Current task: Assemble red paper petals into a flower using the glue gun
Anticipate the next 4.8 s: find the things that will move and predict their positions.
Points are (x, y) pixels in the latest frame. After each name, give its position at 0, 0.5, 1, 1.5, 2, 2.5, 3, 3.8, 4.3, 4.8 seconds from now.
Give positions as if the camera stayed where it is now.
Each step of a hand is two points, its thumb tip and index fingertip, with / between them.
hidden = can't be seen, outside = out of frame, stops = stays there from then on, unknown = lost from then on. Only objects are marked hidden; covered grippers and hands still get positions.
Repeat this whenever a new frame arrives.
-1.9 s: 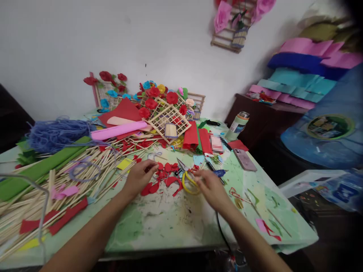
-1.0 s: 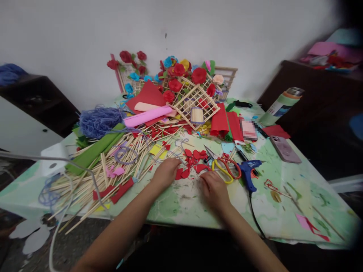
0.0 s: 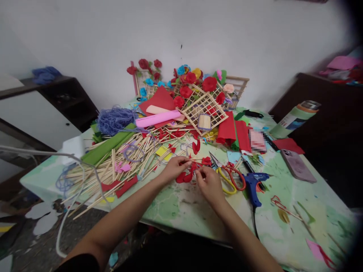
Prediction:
red paper petals on wire stems: (196, 148) (195, 157) (194, 154) (192, 152) (192, 152) (194, 151) (195, 151) (193, 152) (192, 152) (196, 151)
left hand: (193, 163)/(193, 164) (197, 164)/(196, 165) (196, 163)/(195, 164) (197, 164)/(195, 164) (196, 164)/(193, 165) (195, 164)/(194, 163) (196, 164)/(195, 165) (196, 163)/(193, 164) (194, 162)/(191, 163) (181, 150)/(179, 155)

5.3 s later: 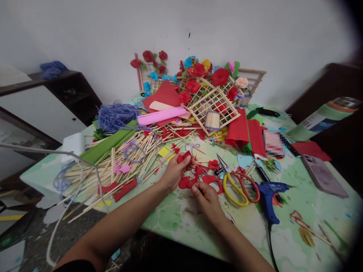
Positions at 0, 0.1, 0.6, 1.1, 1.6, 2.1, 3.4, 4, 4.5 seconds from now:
red paper petals on wire stems: (184, 159) (184, 159) (183, 159) (184, 161) (192, 160) (201, 170) (197, 169) (193, 166) (191, 164)
left hand: (192, 157)/(192, 158) (190, 155)/(190, 159) (191, 156)/(190, 159) (190, 155)/(189, 157) (198, 163)/(195, 166) (204, 174)/(200, 177) (203, 175)/(197, 178) (200, 171)/(195, 175) (197, 170)/(196, 170)
right hand: (193, 187)/(195, 196) (192, 188)/(195, 197) (191, 189)/(193, 197) (192, 190)/(193, 199) (194, 187)/(193, 193) (215, 171)/(211, 175) (211, 176)/(208, 172) (235, 190)/(234, 183) (266, 202)/(272, 204)

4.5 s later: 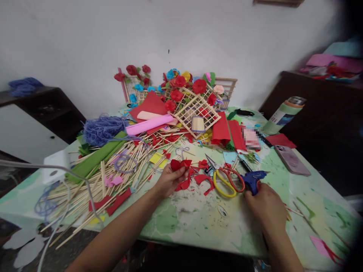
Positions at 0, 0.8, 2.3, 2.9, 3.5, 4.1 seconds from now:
blue hot glue gun: (253, 180) (288, 186) (211, 194) (212, 193) (247, 171) (248, 176)
left hand: (186, 169)/(186, 170) (189, 168)/(184, 172) (190, 169)/(187, 171) (190, 169)/(187, 171) (188, 166)/(183, 169) (194, 174)/(189, 175)
right hand: (250, 190)/(256, 191) (268, 187)/(269, 184) (206, 208)/(205, 211) (207, 206)/(207, 212) (237, 177)/(244, 178) (184, 178)/(186, 169)

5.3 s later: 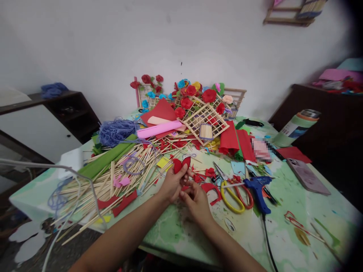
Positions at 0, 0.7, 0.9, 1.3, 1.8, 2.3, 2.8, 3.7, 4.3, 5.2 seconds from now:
red paper petals on wire stems: (181, 165) (195, 161) (197, 160) (198, 163) (191, 166) (192, 168) (189, 164) (199, 168) (204, 175) (204, 171)
left hand: (189, 164)/(187, 172) (201, 178)/(199, 176) (198, 175)/(198, 174) (191, 168)/(191, 168) (198, 175)/(198, 177) (200, 179)/(200, 179) (197, 175)/(199, 175) (200, 182)/(196, 180) (205, 188)/(199, 185) (204, 185)/(199, 183)
right hand: (181, 191)/(182, 184) (196, 182)/(193, 182) (195, 183)/(193, 182) (208, 179)/(204, 178) (188, 191)/(185, 193) (192, 190)/(186, 192) (197, 177)/(195, 179) (192, 189)/(186, 187) (203, 182)/(202, 186) (206, 179)/(204, 183)

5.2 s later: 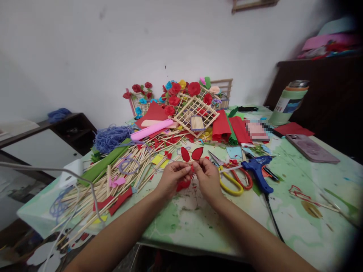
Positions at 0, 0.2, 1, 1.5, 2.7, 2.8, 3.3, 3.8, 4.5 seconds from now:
red paper petals on wire stems: (192, 155) (191, 154) (191, 154) (186, 150) (181, 148) (180, 147) (183, 149) (182, 150) (179, 151)
left hand: (192, 168)/(189, 168) (193, 169)/(189, 169) (196, 173)/(191, 168) (193, 166)/(188, 162) (189, 163)/(187, 159) (189, 163)/(187, 158) (191, 166)/(189, 163) (185, 160)/(186, 161) (184, 159)/(183, 164)
right hand: (194, 162)/(193, 167) (192, 163)/(192, 168) (193, 162)/(192, 164) (192, 162)/(192, 164) (187, 167)/(185, 175) (188, 166)/(185, 174) (188, 167)/(187, 178) (186, 168)/(184, 176) (185, 173)/(185, 175)

